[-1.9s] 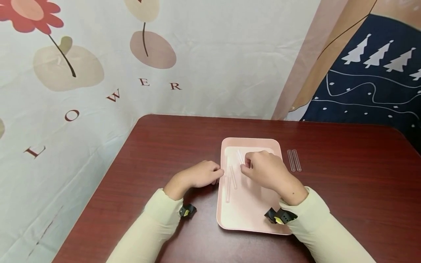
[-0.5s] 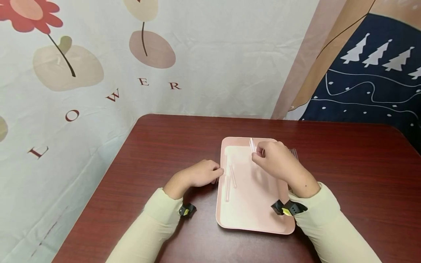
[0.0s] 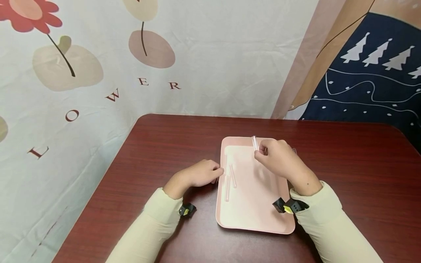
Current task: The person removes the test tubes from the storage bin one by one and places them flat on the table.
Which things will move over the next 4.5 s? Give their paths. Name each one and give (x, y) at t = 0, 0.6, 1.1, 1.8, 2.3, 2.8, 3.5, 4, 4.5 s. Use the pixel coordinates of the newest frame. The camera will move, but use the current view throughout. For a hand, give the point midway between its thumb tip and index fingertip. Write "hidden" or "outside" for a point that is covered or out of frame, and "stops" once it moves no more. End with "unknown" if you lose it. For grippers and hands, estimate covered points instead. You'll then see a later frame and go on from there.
clear test tube: (256, 146) (261, 145) (276, 145) (290, 148) (297, 150) (302, 152) (301, 157) stops
right hand: (255, 156) (261, 155) (273, 154) (286, 156) (293, 157) (299, 159) (297, 163) stops

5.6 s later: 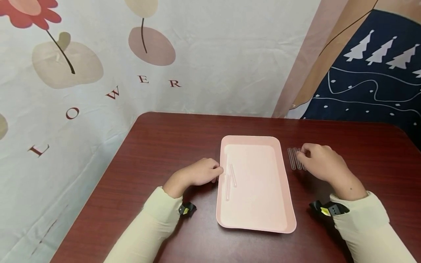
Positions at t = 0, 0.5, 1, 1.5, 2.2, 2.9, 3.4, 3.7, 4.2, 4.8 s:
right hand: (294, 157) (288, 156) (276, 156) (256, 161) (238, 169) (231, 174) (231, 178) (231, 180) stops

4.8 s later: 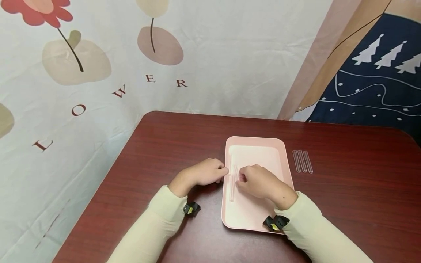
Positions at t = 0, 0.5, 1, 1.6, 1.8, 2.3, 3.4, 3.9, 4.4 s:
clear test tube: (237, 176) (237, 176) (237, 174) (237, 167) (240, 165) (245, 158) (272, 143) (284, 146) (289, 148)
right hand: (237, 184) (237, 184) (240, 184) (241, 179) (243, 176) (248, 171) (271, 157) (282, 160) (288, 162)

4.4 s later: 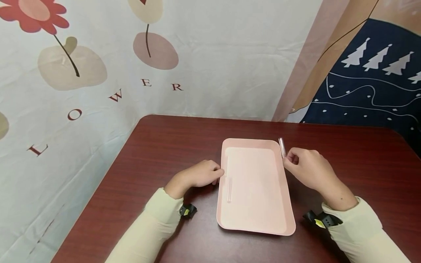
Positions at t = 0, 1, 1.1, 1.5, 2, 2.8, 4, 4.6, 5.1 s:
clear test tube: (283, 149) (296, 153) (298, 154) (301, 155) (303, 157) (305, 161) stops
right hand: (281, 163) (295, 166) (297, 166) (299, 166) (301, 168) (303, 170) (303, 170) (302, 169) (297, 167)

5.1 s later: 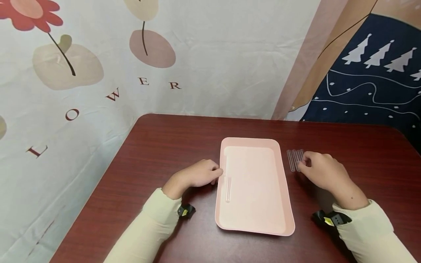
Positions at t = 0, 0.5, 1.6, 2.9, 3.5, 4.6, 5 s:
right hand: (296, 166) (289, 166) (269, 167) (238, 171) (232, 177) (229, 185) (228, 185)

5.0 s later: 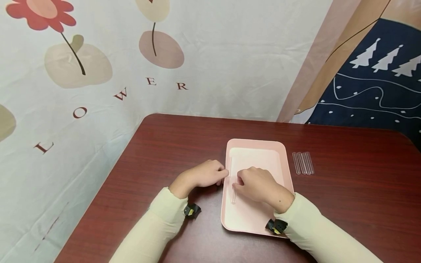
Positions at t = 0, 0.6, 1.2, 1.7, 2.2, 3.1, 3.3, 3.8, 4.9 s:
clear test tube: (234, 191) (238, 191) (242, 190) (246, 186) (253, 180) (269, 172) (274, 171) (282, 169) (297, 167)
right hand: (234, 186) (236, 186) (239, 187) (242, 182) (250, 174) (264, 169) (268, 168) (276, 167) (292, 165)

